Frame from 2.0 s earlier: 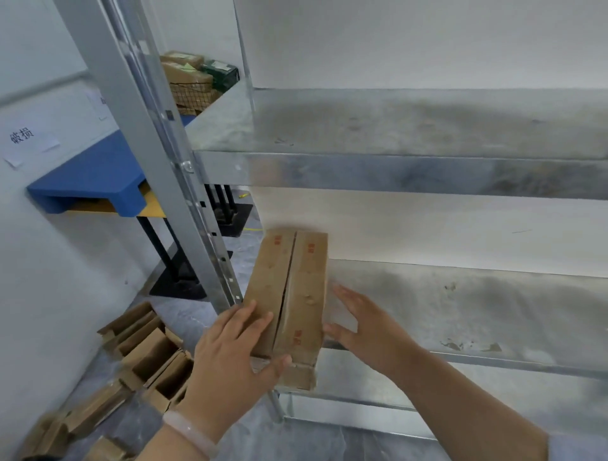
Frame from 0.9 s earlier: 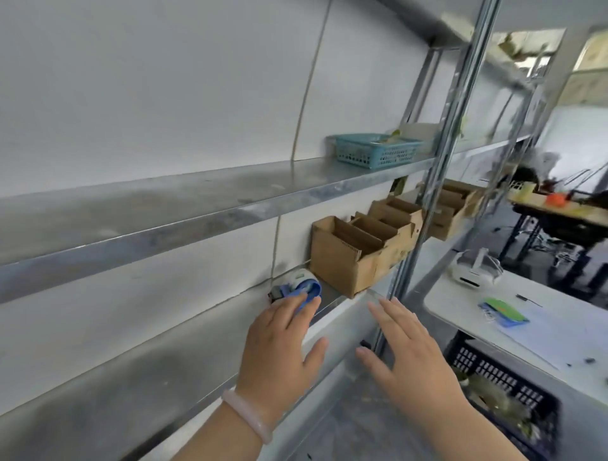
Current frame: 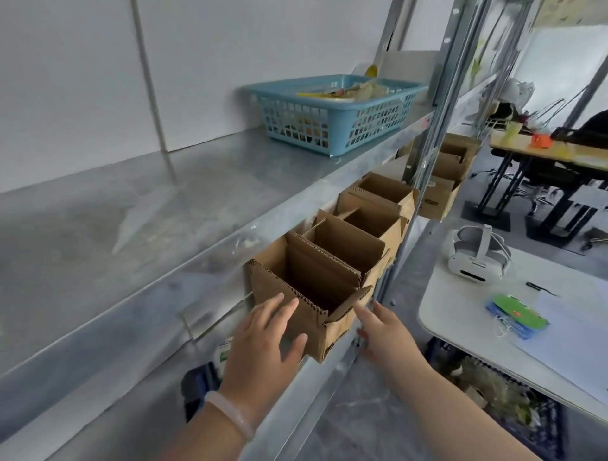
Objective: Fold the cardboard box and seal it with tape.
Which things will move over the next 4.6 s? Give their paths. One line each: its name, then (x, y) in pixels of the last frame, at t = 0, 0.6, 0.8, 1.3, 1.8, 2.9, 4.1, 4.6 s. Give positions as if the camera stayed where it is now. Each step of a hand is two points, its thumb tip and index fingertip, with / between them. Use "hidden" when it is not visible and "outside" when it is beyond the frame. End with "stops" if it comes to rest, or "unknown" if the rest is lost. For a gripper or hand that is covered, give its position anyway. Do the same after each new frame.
small plain cardboard box with serrated flaps: (309, 295) (312, 294) (325, 293) (200, 457) outside outside outside (196, 409)
blue tape dispenser with tape roll: (207, 378) (207, 378) (207, 378) (207, 378) (207, 378) (207, 378) (230, 376) (275, 295)
left hand: (302, 334)/(296, 301) (287, 319)/(258, 287) (281, 333)/(237, 298) outside outside outside outside (158, 443)/(127, 421)
right hand: (351, 302)/(371, 298) (383, 301)/(377, 304) (414, 296)/(409, 300) (292, 354)/(287, 366) (128, 458)/(118, 412) outside/(79, 416) (253, 375)/(227, 336) (299, 304)/(282, 266)

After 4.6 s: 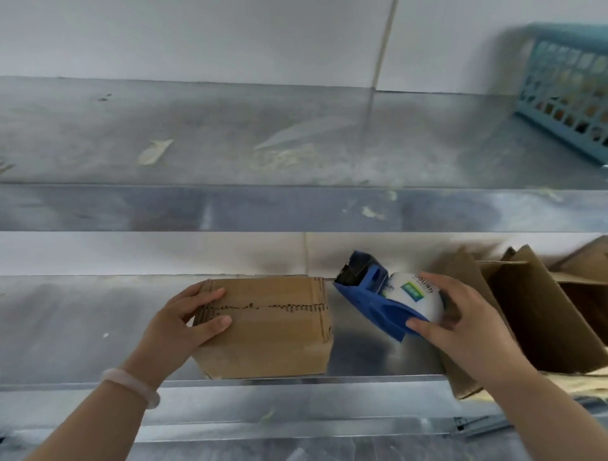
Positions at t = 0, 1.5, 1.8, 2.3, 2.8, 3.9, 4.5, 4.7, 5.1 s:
small plain cardboard box with serrated flaps: (264, 325) (324, 353) (324, 353) (324, 353) (316, 330) (309, 348) stops
blue tape dispenser with tape roll: (389, 297) (386, 311) (406, 311) (416, 302) (415, 290) (316, 293) (319, 293) (330, 292) (329, 295)
left hand: (231, 322)/(228, 291) (375, 329)/(374, 322) (384, 332)/(390, 328) (371, 322)/(366, 354) (291, 314)/(278, 278) (255, 283)/(262, 280) (249, 284)/(253, 284) (244, 279)/(246, 282) (237, 287)/(240, 281)
right hand: (408, 326)/(419, 275) (426, 277)/(394, 273) (430, 288)/(374, 302) (466, 295)/(425, 313) (453, 269)/(422, 276) (335, 288)/(309, 250) (331, 284)/(307, 251) (342, 289)/(315, 252) (338, 289)/(312, 254)

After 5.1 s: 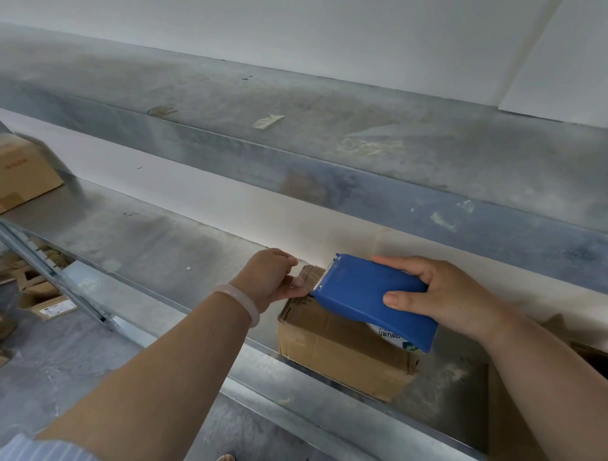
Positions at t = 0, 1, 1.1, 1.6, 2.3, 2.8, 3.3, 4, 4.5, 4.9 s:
small plain cardboard box with serrated flaps: (342, 344) (342, 344) (342, 344) (342, 344) (346, 348) (344, 336) (338, 332) (344, 329) (331, 323) (336, 328)
blue tape dispenser with tape roll: (375, 301) (374, 305) (373, 304) (373, 304) (375, 310) (430, 334) (412, 330) (447, 338) (427, 341) (425, 341)
left hand: (295, 265)/(300, 262) (272, 270)/(276, 273) (279, 280)/(282, 284) (290, 306)/(296, 314) (314, 273)/(313, 255) (313, 272)/(315, 255) (329, 338)/(336, 269) (332, 334)/(336, 273) (316, 324)/(328, 265) (342, 282)/(339, 251)
right hand: (387, 299)/(372, 257) (383, 305)/(357, 261) (381, 305)/(356, 261) (373, 300)/(359, 267) (377, 313)/(363, 279) (447, 343)/(413, 298) (414, 336)/(401, 295) (475, 348)/(432, 301) (439, 347)/(416, 306) (436, 344)/(417, 303)

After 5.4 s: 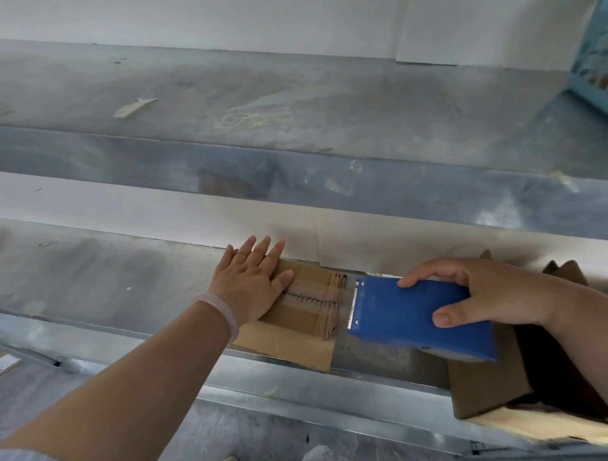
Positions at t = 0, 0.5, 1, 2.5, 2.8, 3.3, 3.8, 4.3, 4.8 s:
small plain cardboard box with serrated flaps: (290, 316) (270, 310) (256, 306) (250, 307) (248, 307) (244, 304) (242, 303) (221, 301) (210, 300)
blue tape dispenser with tape roll: (421, 317) (371, 330) (395, 336) (359, 345) (352, 350) (386, 309) (368, 324) (367, 322) (355, 321)
left hand: (289, 268)/(283, 236) (273, 263)/(273, 231) (313, 284)/(310, 247) (312, 284)/(309, 248) (312, 283)/(309, 247) (309, 280)/(304, 245) (293, 265)/(295, 241) (278, 283)/(284, 252) (201, 260)/(192, 237)
right hand: (431, 322)/(404, 284) (363, 332)/(350, 298) (393, 335)/(378, 298) (334, 328)/(333, 298) (333, 338)/(329, 307) (369, 323)/(363, 277) (376, 383)/(351, 329) (355, 370)/(350, 338) (276, 272)/(307, 274)

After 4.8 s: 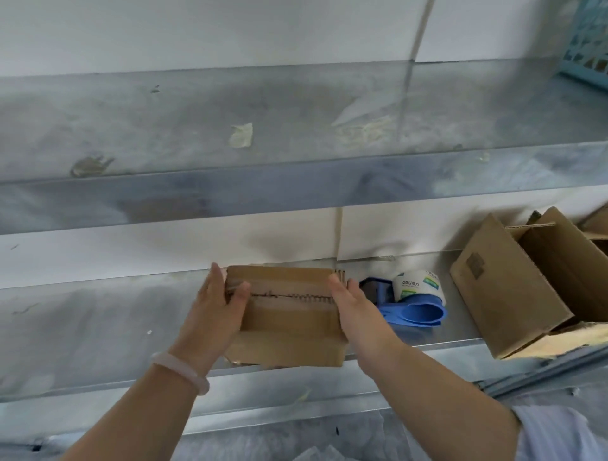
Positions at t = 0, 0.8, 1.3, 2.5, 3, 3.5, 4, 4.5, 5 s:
small plain cardboard box with serrated flaps: (285, 314) (282, 316) (281, 316) (280, 314) (284, 308) (320, 304) (327, 305) stops
blue tape dispenser with tape roll: (406, 300) (406, 300) (406, 300) (406, 300) (406, 300) (406, 300) (411, 309) (433, 287) (465, 266)
left hand: (247, 280)/(222, 260) (264, 318)/(275, 294) (257, 317)/(261, 286) (258, 313)/(236, 268) (258, 360)/(264, 292) (332, 360)/(305, 307) (365, 331)/(359, 309) (450, 294)/(449, 305) (451, 291)/(448, 288)
right hand: (331, 272)/(347, 269) (290, 325)/(296, 296) (286, 327)/(306, 292) (291, 322)/(327, 266) (325, 301)/(322, 275) (424, 306)/(439, 252) (419, 328)/(432, 301) (434, 339)/(466, 303) (485, 253)/(448, 254)

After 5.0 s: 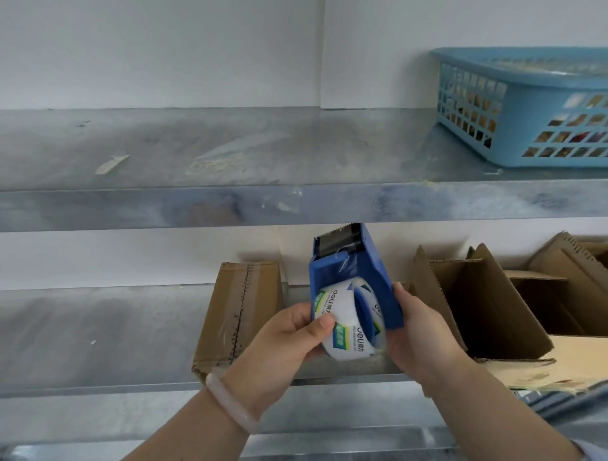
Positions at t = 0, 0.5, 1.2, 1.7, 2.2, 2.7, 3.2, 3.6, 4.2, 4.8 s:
blue tape dispenser with tape roll: (353, 293) (355, 298) (327, 347) (311, 379) (315, 378) (307, 368) (312, 368) (343, 367) (315, 371) (331, 316)
left hand: (330, 315)/(341, 313) (321, 328)/(343, 326) (274, 306)/(293, 314) (209, 320)/(224, 329) (169, 346)/(183, 351) (197, 358)/(190, 350) (257, 326)/(263, 298) (256, 328)/(265, 292) stops
right hand: (389, 283)/(364, 283) (378, 289)/(341, 291) (356, 358)/(321, 301) (347, 385)/(307, 319) (340, 380)/(304, 330) (332, 374)/(303, 325) (337, 370)/(306, 325) (366, 375)/(331, 330) (298, 367)/(280, 326) (330, 334)/(315, 292)

